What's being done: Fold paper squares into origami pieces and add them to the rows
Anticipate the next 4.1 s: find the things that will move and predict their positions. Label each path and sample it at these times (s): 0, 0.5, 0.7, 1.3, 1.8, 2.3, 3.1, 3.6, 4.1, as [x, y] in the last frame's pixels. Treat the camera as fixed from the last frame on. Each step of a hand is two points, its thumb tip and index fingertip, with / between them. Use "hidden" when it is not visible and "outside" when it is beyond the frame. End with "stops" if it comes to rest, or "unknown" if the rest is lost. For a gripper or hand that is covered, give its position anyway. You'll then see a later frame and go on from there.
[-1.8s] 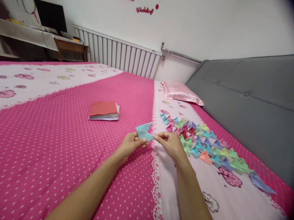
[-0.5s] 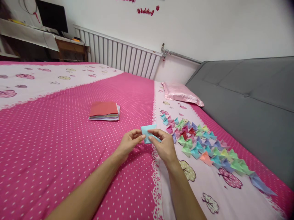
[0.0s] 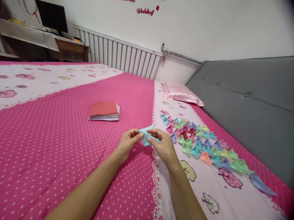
light blue origami paper: [147, 135] [148, 136] [147, 138] [147, 141] [147, 140] [147, 140] [149, 146] [146, 139] [143, 137]
left hand: [144, 134]/[143, 135] [145, 136]/[143, 135] [145, 135]/[142, 132] [146, 136]/[145, 138] [144, 133]/[146, 136] [146, 136]/[145, 131] [150, 142]/[147, 149] [145, 134]/[145, 143] [142, 131]/[144, 140]
right hand: [149, 138]/[147, 131] [149, 136]/[147, 132] [149, 135]/[147, 134] [149, 137]/[146, 137] [149, 137]/[147, 137] [150, 136]/[148, 135] [151, 135]/[150, 136] [157, 129]/[156, 127] [147, 135]/[146, 130]

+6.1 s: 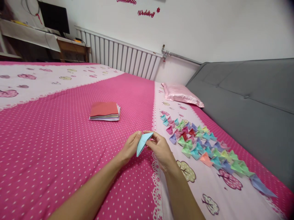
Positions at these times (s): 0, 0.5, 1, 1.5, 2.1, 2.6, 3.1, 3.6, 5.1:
light blue origami paper: [143, 142] [142, 142] [144, 142] [146, 142] [148, 138] [151, 135] [145, 137] [143, 134] [150, 142]
left hand: [143, 132]/[147, 137] [142, 131]/[149, 136] [143, 132]/[149, 132] [144, 134]/[151, 136] [148, 140]/[140, 125] [146, 141]/[148, 135] [146, 136]/[149, 134] [147, 137]/[147, 132] [154, 150]/[153, 154]
right hand: [144, 139]/[144, 132] [145, 142]/[143, 134] [142, 140]/[141, 133] [146, 138]/[143, 133] [153, 135]/[151, 130] [150, 135]/[149, 127] [150, 140]/[142, 126] [149, 142]/[143, 126] [153, 132]/[151, 138]

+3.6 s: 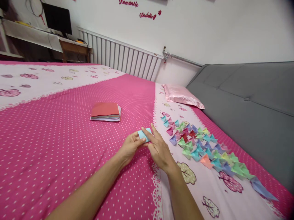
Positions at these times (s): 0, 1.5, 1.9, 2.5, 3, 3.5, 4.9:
light blue origami paper: [144, 135] [151, 142] [152, 144] [150, 144] [150, 143] [147, 133] [148, 138]
left hand: [149, 138]/[149, 133] [155, 150]/[154, 155] [156, 147]/[156, 152] [157, 150]/[156, 153] [156, 149]/[155, 153] [151, 140]/[152, 145] [147, 137]/[148, 139]
right hand: [150, 143]/[144, 127] [154, 133]/[152, 139] [153, 135]/[151, 139] [151, 135]/[151, 140] [153, 134]/[151, 139] [150, 135]/[149, 142] [152, 137]/[157, 146]

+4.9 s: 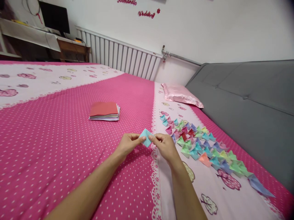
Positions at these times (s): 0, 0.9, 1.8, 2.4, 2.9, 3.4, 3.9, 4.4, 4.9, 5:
light blue origami paper: [146, 137] [148, 135] [146, 135] [149, 143] [150, 141] [147, 149] [142, 142] stops
left hand: [145, 136]/[147, 139] [144, 134]/[144, 131] [146, 139]/[149, 140] [152, 147]/[150, 151] [153, 150]/[150, 153] [149, 142]/[149, 151] [143, 136]/[146, 140] stops
right hand: [150, 136]/[155, 145] [151, 134]/[150, 140] [149, 137]/[149, 136] [152, 135]/[150, 137] [154, 133]/[152, 134] [148, 138]/[147, 139] [150, 142]/[146, 136] [149, 148]/[142, 141] [143, 145]/[141, 141] [144, 145]/[140, 141]

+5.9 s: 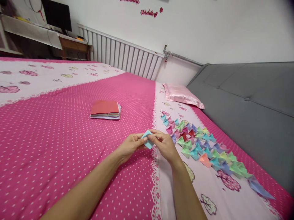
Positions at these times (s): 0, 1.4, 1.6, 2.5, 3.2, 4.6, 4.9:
left hand: [149, 138]/[154, 138] [143, 132]/[145, 136] [145, 133]/[146, 139] [143, 131]/[144, 136] [139, 128]/[144, 130] [150, 144]/[152, 142] [148, 138]/[146, 139]
right hand: [149, 136]/[145, 137] [147, 135]/[146, 135] [147, 136]/[148, 140] [141, 138]/[142, 140] [150, 135]/[148, 134] stops

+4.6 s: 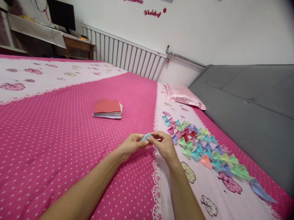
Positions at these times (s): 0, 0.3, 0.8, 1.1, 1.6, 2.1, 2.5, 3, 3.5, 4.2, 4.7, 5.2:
left hand: [152, 143]/[154, 141] [150, 137]/[148, 138] [148, 134]/[150, 139] [145, 131]/[149, 136] [144, 129]/[148, 131] [148, 133]/[150, 126] [151, 137]/[153, 131] [150, 139]/[155, 132] [148, 137]/[148, 128] [151, 141]/[146, 128] [153, 141]/[150, 148] [152, 141]/[150, 149]
right hand: [149, 137]/[149, 135] [150, 135]/[150, 136] [151, 135]/[150, 136] [149, 136]/[149, 134] [148, 136]/[153, 133] [150, 133]/[150, 133] [148, 140]/[149, 135] [150, 138]/[148, 131] [154, 138]/[146, 134] [150, 139]/[149, 133] [153, 133]/[153, 136] [154, 131]/[155, 138]

